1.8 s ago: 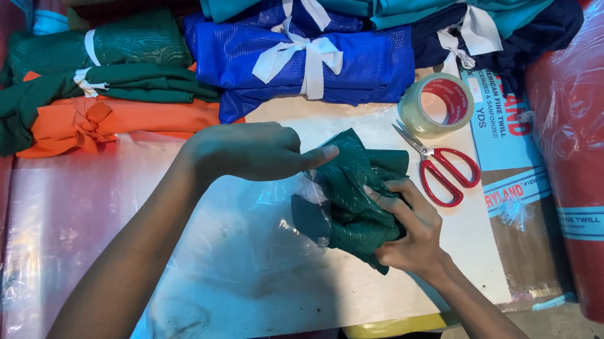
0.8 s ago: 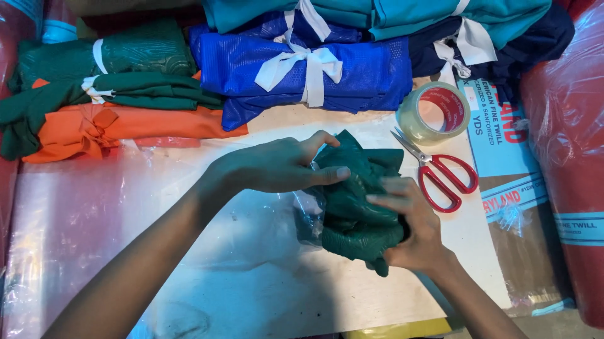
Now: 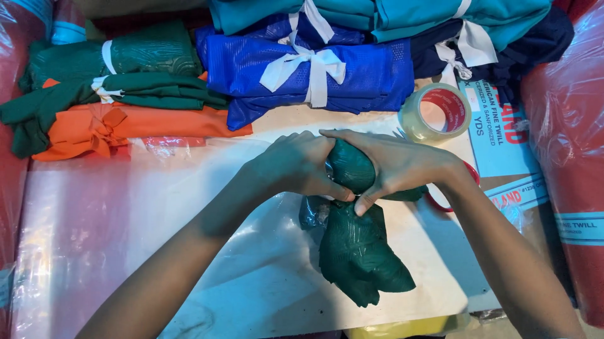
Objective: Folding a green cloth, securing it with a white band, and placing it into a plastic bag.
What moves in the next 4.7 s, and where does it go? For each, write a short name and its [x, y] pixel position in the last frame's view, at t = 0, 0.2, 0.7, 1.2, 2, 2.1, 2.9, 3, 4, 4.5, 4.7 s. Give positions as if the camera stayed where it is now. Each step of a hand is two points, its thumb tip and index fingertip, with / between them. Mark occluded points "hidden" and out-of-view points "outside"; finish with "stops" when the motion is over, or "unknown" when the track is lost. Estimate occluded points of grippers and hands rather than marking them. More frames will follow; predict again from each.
green cloth bundle with white band: [357, 207] [354, 205] [348, 210] [349, 215] [408, 164] [401, 151] [368, 164] [360, 159] [349, 157] [390, 147] [453, 145]
left hand: [353, 197]/[334, 156] [353, 199]/[341, 144] [375, 154]/[355, 143] [343, 212]/[353, 147] [319, 136]/[339, 84] [375, 210]/[343, 78] [336, 183]/[330, 100] [332, 177]/[319, 95] [346, 193]/[272, 149] [314, 183]/[302, 113] [356, 206]/[337, 174]
right hand: [350, 218]/[321, 134] [347, 216]/[329, 141] [345, 201]/[359, 157] [357, 208]/[361, 160] [446, 172]/[491, 116] [420, 164]/[476, 113] [440, 204]/[362, 84] [427, 205]/[369, 86] [337, 240]/[343, 190] [374, 189]/[386, 141] [439, 175]/[451, 137]

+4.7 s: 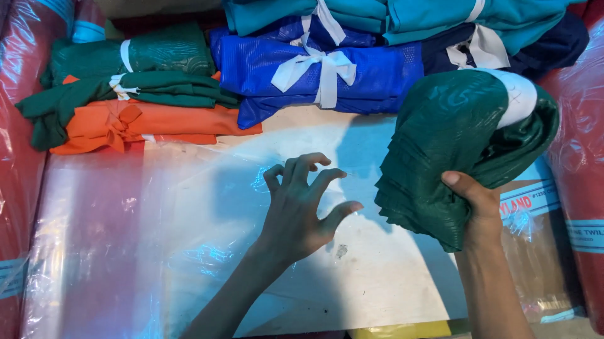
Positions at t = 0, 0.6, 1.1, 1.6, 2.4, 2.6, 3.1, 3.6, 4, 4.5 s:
green cloth bundle with white band: [460, 146] [447, 203] [387, 220] [385, 195] [380, 195] [376, 195] [379, 191] [381, 190] [381, 194] [371, 197]
clear plastic bag: [241, 218] [248, 221] [252, 210] [251, 204] [251, 205] [253, 206] [252, 210] [247, 190] [240, 179] [242, 173]
left hand: [361, 205]/[342, 173] [330, 177]/[342, 173] [332, 170]/[342, 152] [320, 140]/[318, 148] [342, 138]/[329, 132] [360, 172]/[350, 131] [324, 212]/[321, 155] [344, 239]/[348, 170] [342, 248]/[348, 160] [348, 238]/[354, 168]
right hand: [445, 176]/[457, 139] [434, 230]/[436, 188] [394, 260]/[387, 221] [385, 229]/[389, 198] [372, 226]/[393, 154] [370, 217]/[390, 149] [381, 221]/[390, 155] [387, 237]/[417, 155] [387, 236]/[412, 160] [374, 238]/[387, 161]

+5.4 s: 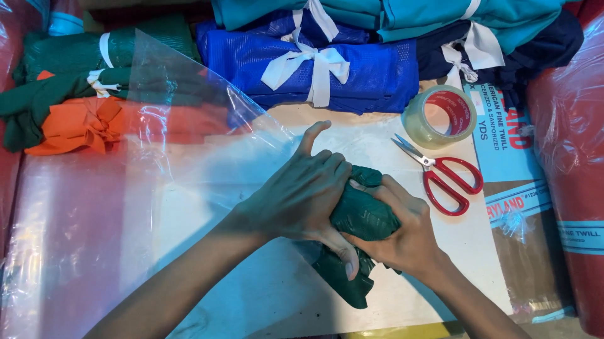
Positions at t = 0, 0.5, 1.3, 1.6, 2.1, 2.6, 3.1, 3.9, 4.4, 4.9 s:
green cloth bundle with white band: [357, 224] [360, 231] [348, 220] [344, 219] [330, 188] [320, 171] [307, 206] [309, 206] [313, 200] [306, 205]
clear plastic bag: [231, 151] [231, 153] [266, 113] [257, 107] [236, 92] [275, 138] [272, 175] [337, 220] [356, 221] [357, 212]
left hand: [356, 271]/[336, 188] [362, 259]/[330, 189] [270, 209]/[205, 186] [320, 218]/[282, 166] [307, 215]/[257, 149] [374, 270]/[347, 212] [257, 216]/[237, 166] [290, 232]/[254, 175] [154, 169]/[225, 138] [286, 202]/[280, 140]
right hand: [342, 243]/[362, 187] [344, 234]/[352, 192] [380, 205]/[386, 183] [378, 199]/[399, 202] [319, 257]/[379, 194] [332, 242]/[371, 212] [331, 258]/[362, 227] [332, 247]/[353, 206] [351, 239]/[361, 209] [356, 237]/[350, 183]

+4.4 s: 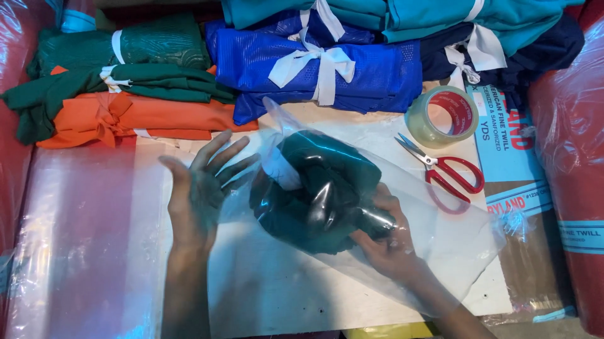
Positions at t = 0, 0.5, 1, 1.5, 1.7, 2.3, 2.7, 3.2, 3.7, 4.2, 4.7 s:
green cloth bundle with white band: [316, 191] [310, 196] [313, 193] [322, 194] [319, 196] [316, 199] [306, 209] [300, 216] [310, 217] [318, 218] [313, 211]
clear plastic bag: [359, 212] [359, 203] [358, 200] [354, 203] [353, 206] [351, 208] [342, 213] [337, 220] [348, 223] stops
left hand: [165, 157]/[231, 131] [291, 192]/[285, 133] [300, 174]/[240, 117] [341, 215]/[313, 149] [343, 221]/[324, 163] [297, 169]/[267, 120] [278, 193]/[222, 148] [268, 185]/[256, 162] [291, 202]/[282, 168] [294, 193]/[273, 148] [306, 193]/[253, 130]
right hand: [353, 230]/[363, 201] [358, 229]/[352, 176] [377, 214]/[361, 199] [353, 234]/[335, 234] [356, 217]/[340, 210] [350, 223]/[332, 215] [353, 222]/[327, 214] [322, 235]/[310, 235] [331, 238]/[332, 242] [331, 240]/[328, 236] [312, 218]/[307, 205]

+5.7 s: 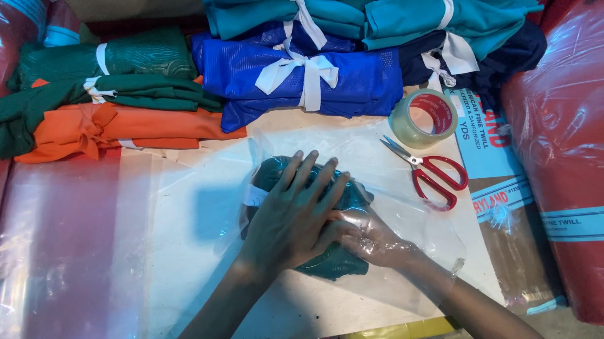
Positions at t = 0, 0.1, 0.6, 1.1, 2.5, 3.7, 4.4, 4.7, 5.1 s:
green cloth bundle with white band: [311, 215] [308, 214] [296, 210] [300, 215] [292, 221] [319, 174] [315, 171] [312, 169] [333, 160]
clear plastic bag: [344, 224] [342, 222] [338, 224] [340, 232] [320, 251] [338, 214] [340, 210] [336, 208] [357, 187]
left hand: [350, 222]/[348, 176] [348, 218]/[339, 170] [373, 249]/[362, 205] [347, 234]/[337, 188] [267, 234]/[227, 221] [292, 137]/[290, 137] [242, 150]/[266, 144] [240, 152]/[264, 149] [258, 156]/[280, 140]
right hand: [340, 234]/[328, 203] [333, 236]/[328, 242] [351, 231]/[341, 225] [335, 235]/[320, 228] [303, 266]/[300, 232] [306, 220]/[320, 172] [356, 224]/[353, 189] [342, 232]/[334, 200] [353, 196]/[358, 173]

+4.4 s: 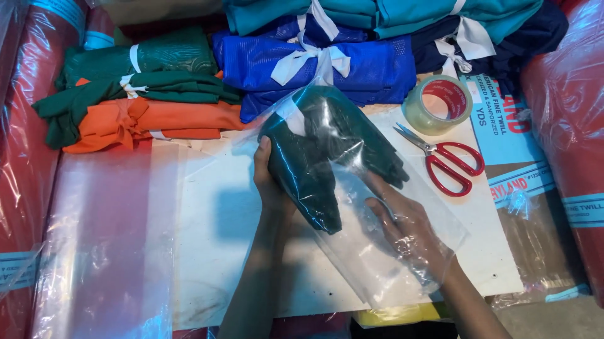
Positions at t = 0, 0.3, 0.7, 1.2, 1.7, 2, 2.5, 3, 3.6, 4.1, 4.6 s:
green cloth bundle with white band: [326, 151] [323, 148] [344, 142] [342, 192] [333, 185] [338, 169] [321, 185] [323, 187] [319, 189] stops
clear plastic bag: [351, 188] [346, 186] [367, 167] [373, 200] [366, 193] [374, 164] [356, 187] [356, 200] [354, 205] [353, 202] [349, 202]
left hand: [259, 132]/[281, 127] [257, 133]/[279, 131] [273, 137]/[294, 122] [253, 150]/[302, 148] [302, 211]/[306, 134] [318, 218]/[312, 130] [241, 182]/[263, 127] [302, 171]/[290, 130] [289, 164]/[285, 131] [276, 166]/[282, 132] [340, 195]/[334, 158]
right hand: [367, 205]/[364, 172] [354, 210]/[346, 181] [364, 177]/[369, 155] [368, 219]/[363, 195] [364, 201]/[362, 194] [430, 179]/[416, 172] [402, 208]/[385, 187] [365, 237]/[351, 198] [368, 252]/[364, 247] [371, 238]/[368, 231] [356, 254]/[337, 222]

